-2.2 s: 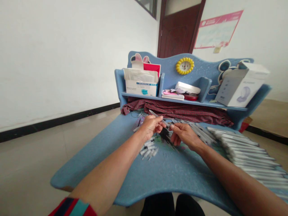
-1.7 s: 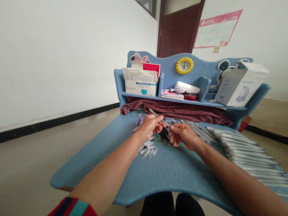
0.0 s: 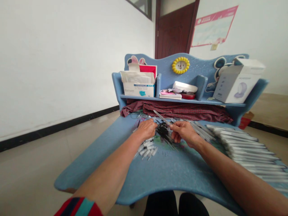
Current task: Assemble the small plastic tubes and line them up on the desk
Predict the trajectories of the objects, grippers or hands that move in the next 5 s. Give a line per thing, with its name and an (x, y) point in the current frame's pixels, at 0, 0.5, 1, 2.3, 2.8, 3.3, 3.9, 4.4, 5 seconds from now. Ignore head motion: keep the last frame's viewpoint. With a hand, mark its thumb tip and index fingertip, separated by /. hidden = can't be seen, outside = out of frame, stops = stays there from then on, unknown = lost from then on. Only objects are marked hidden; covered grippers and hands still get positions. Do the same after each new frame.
translucent gray plastic pen tube: (162, 118) (165, 118) (161, 121) (161, 122) (161, 122) (165, 119) (216, 127) hidden hidden
left hand: (154, 129)/(155, 131) (156, 119)/(156, 120) (151, 115)/(152, 114) (153, 114)/(148, 115) (154, 113)/(149, 115) (161, 114)/(156, 117) (164, 118)/(161, 122) (166, 121)/(162, 125) (163, 121)/(159, 124)
right hand: (169, 126)/(172, 131) (171, 124)/(174, 130) (169, 128)/(173, 134) (169, 128)/(170, 134) (168, 129)/(171, 137) (168, 124)/(166, 126) (228, 136)/(223, 138) (264, 158)/(256, 156) unknown

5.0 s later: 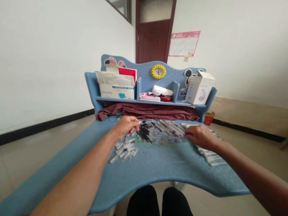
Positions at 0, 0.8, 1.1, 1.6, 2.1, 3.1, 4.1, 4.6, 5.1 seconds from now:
translucent gray plastic pen tube: hidden (156, 124) (138, 123) (130, 119) (122, 119) (125, 120) (128, 116) (127, 117) (131, 119)
left hand: (143, 123)/(139, 126) (142, 126)/(140, 129) (143, 122)/(140, 126) (134, 118)/(130, 121) (125, 116)/(122, 120) (129, 117)/(126, 121) (129, 113)/(127, 116) (129, 114)/(128, 118) (133, 116)/(133, 120)

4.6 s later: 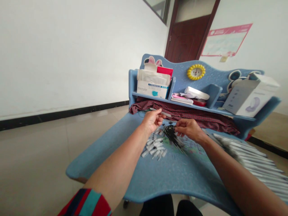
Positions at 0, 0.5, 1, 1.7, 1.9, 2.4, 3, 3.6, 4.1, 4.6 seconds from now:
translucent gray plastic pen tube: (161, 113) (164, 115) (166, 116) stops
left hand: (162, 110)/(162, 113) (166, 113)/(166, 117) (168, 114)/(167, 118) stops
right hand: (175, 129)/(176, 129) (175, 126)/(178, 125) (176, 127)/(178, 126) (175, 126)/(177, 126) (176, 126)/(176, 128) (176, 124)/(177, 126) (177, 122)/(177, 129) (175, 125)/(176, 129) stops

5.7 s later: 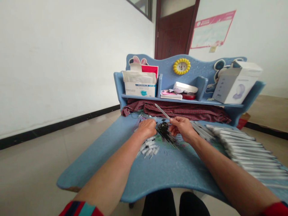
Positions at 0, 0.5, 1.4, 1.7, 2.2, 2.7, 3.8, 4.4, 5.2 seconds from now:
translucent gray plastic pen tube: (164, 113) (164, 113) (157, 119) (157, 120) (156, 121) (157, 122) (164, 116) hidden hidden
left hand: (155, 131)/(154, 130) (153, 121)/(154, 122) (146, 112)/(142, 113) (147, 114)/(143, 115) (148, 112)/(144, 114) (150, 113)/(146, 115) (162, 114)/(158, 118) (166, 118)/(161, 123) (168, 123)/(164, 127)
right hand: (170, 120)/(172, 124) (171, 120)/(173, 124) (168, 124)/(171, 129) (168, 125)/(171, 130) (163, 127)/(165, 132) (164, 128)/(165, 134) (168, 122)/(165, 121) (237, 144)/(233, 148) (283, 182)/(276, 184)

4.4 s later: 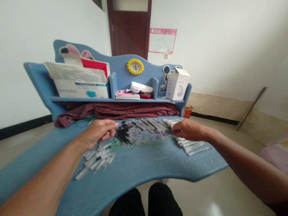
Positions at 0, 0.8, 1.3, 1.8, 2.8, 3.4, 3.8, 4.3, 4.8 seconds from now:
translucent gray plastic pen tube: hidden hidden hidden hidden (137, 128) (114, 127) (105, 126) (96, 126) (101, 127)
left hand: (120, 125)/(115, 132) (123, 130)/(119, 135) (122, 132)/(118, 137) (121, 132)/(116, 137) (118, 131)/(114, 136) (118, 127)/(115, 131) (110, 125)/(106, 128) (101, 122)/(99, 128) (106, 124)/(104, 129)
right hand: (179, 135)/(177, 138) (203, 152)/(201, 154) unknown

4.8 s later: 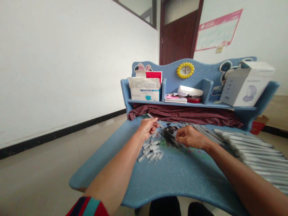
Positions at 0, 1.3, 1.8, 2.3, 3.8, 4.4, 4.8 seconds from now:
translucent gray plastic pen tube: (155, 121) (160, 119) (157, 115) (159, 117) (161, 123) stops
left hand: (158, 119)/(157, 123) (161, 117)/(161, 119) (156, 114)/(156, 116) (159, 116)/(160, 119) (164, 122)/(164, 125) stops
right hand: (178, 141)/(181, 143) (178, 131)/(178, 132) (174, 133)/(175, 133) (173, 132)/(175, 133) (172, 129)/(171, 131) stops

